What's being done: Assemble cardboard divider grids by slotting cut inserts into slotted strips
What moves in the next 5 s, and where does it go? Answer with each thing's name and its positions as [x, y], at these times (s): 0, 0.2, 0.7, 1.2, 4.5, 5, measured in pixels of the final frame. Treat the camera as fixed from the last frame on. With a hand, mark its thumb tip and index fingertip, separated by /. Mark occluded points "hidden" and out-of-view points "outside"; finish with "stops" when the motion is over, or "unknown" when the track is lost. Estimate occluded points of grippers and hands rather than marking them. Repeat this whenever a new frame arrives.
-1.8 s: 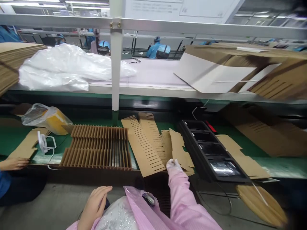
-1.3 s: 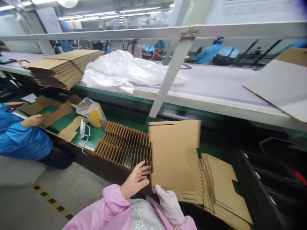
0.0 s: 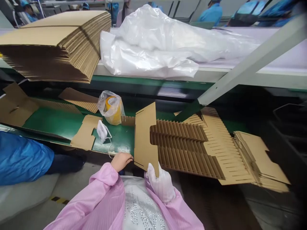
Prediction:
notched cardboard insert: [145, 139] [142, 138] [137, 136] [137, 135] hidden hidden
left hand: [132, 160]/[134, 161] [131, 160]/[132, 161] [130, 161]/[131, 162] [130, 160]/[131, 162] [184, 152]/[174, 146] [176, 153]/[168, 147]
right hand: [149, 165]/[149, 163] [142, 164]/[144, 160] [136, 160]/[140, 151] [135, 159]/[141, 150] unknown

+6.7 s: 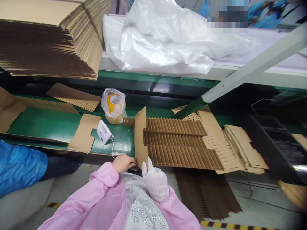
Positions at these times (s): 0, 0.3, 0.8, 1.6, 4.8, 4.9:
left hand: [135, 165]/[135, 165] [135, 165]/[135, 165] [135, 165]/[135, 165] [130, 142]/[141, 134] unknown
right hand: [145, 163]/[149, 156] [143, 162]/[147, 155] [143, 163]/[146, 156] [141, 157]/[143, 150] [241, 146]/[247, 139] [241, 146]/[246, 139]

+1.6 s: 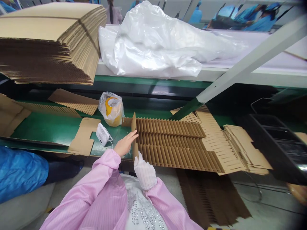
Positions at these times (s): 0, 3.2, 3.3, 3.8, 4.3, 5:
notched cardboard insert: hidden [244, 134] [247, 136] [226, 133] [181, 127] [141, 142]
right hand: [138, 158]/[141, 151] [242, 146]/[248, 139] [242, 147]/[247, 139] unknown

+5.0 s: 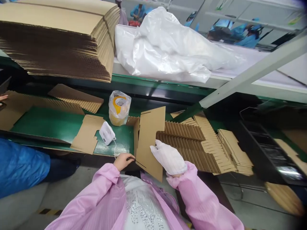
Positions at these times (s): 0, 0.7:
notched cardboard insert: [150, 142] [142, 139]
right hand: [155, 147]/[155, 148] [145, 143]/[147, 144]

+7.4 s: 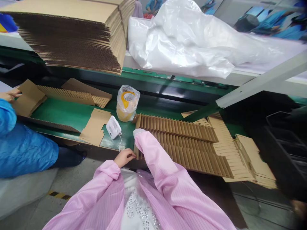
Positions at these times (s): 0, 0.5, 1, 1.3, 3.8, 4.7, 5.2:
notched cardboard insert: hidden hidden hidden hidden [269, 170] [281, 158] [257, 151]
small bunch of notched cardboard inserts: hidden hidden hidden [241, 148] [225, 165] [217, 157] [258, 160]
left hand: [135, 157]/[136, 158] [135, 143]/[137, 142] [223, 155]/[228, 158] [270, 174]/[284, 181] outside/[290, 149] [292, 157]/[267, 147] [248, 147]/[230, 140]

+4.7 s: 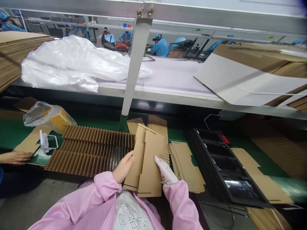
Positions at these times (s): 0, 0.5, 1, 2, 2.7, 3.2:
notched cardboard insert: [137, 158] [121, 154] [89, 140] [51, 142] [53, 144] [56, 146]
small bunch of notched cardboard inserts: [152, 164] [184, 164] [184, 164] [184, 164] [184, 164] hidden
left hand: [135, 157]/[138, 150] [109, 151]/[112, 146] [48, 150]/[56, 143] [50, 168]/[49, 169] [50, 168]/[50, 170] [53, 172]/[53, 172]
right hand: [156, 160]/[153, 158] [163, 151]/[162, 149] [81, 160]/[91, 156] [44, 154]/[55, 151] [49, 152]/[61, 144] [53, 153]/[58, 154]

